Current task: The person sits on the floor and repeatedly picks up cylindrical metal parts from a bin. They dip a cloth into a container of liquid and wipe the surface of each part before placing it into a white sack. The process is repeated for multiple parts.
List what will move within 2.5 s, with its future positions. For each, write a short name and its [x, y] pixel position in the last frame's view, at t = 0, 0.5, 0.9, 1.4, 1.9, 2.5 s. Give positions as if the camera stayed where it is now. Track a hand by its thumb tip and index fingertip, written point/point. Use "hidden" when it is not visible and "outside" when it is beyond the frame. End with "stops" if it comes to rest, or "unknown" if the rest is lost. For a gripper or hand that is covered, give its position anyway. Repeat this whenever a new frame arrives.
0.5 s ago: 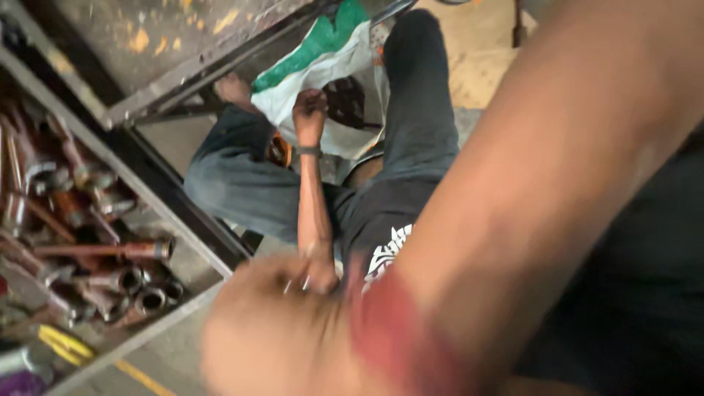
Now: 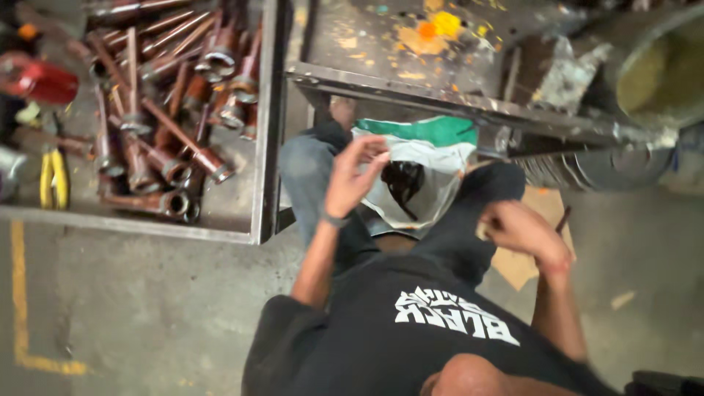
copper-brown flared metal tube: hidden hidden [244, 113] [469, 174] [503, 152] [417, 34]
small beige cloth: [483, 230] [503, 240] [497, 241] [484, 193] [546, 202] hidden
left hand: [382, 156]/[378, 144] [236, 96]/[230, 79] [225, 135]/[226, 119] [413, 188]/[419, 159] [473, 201]/[507, 162] [433, 56]/[437, 25]
right hand: [493, 232]/[485, 226] [509, 239]/[507, 236] [501, 237]/[498, 233] [483, 185]/[479, 184] [561, 199]/[560, 201] [637, 58]/[640, 53]

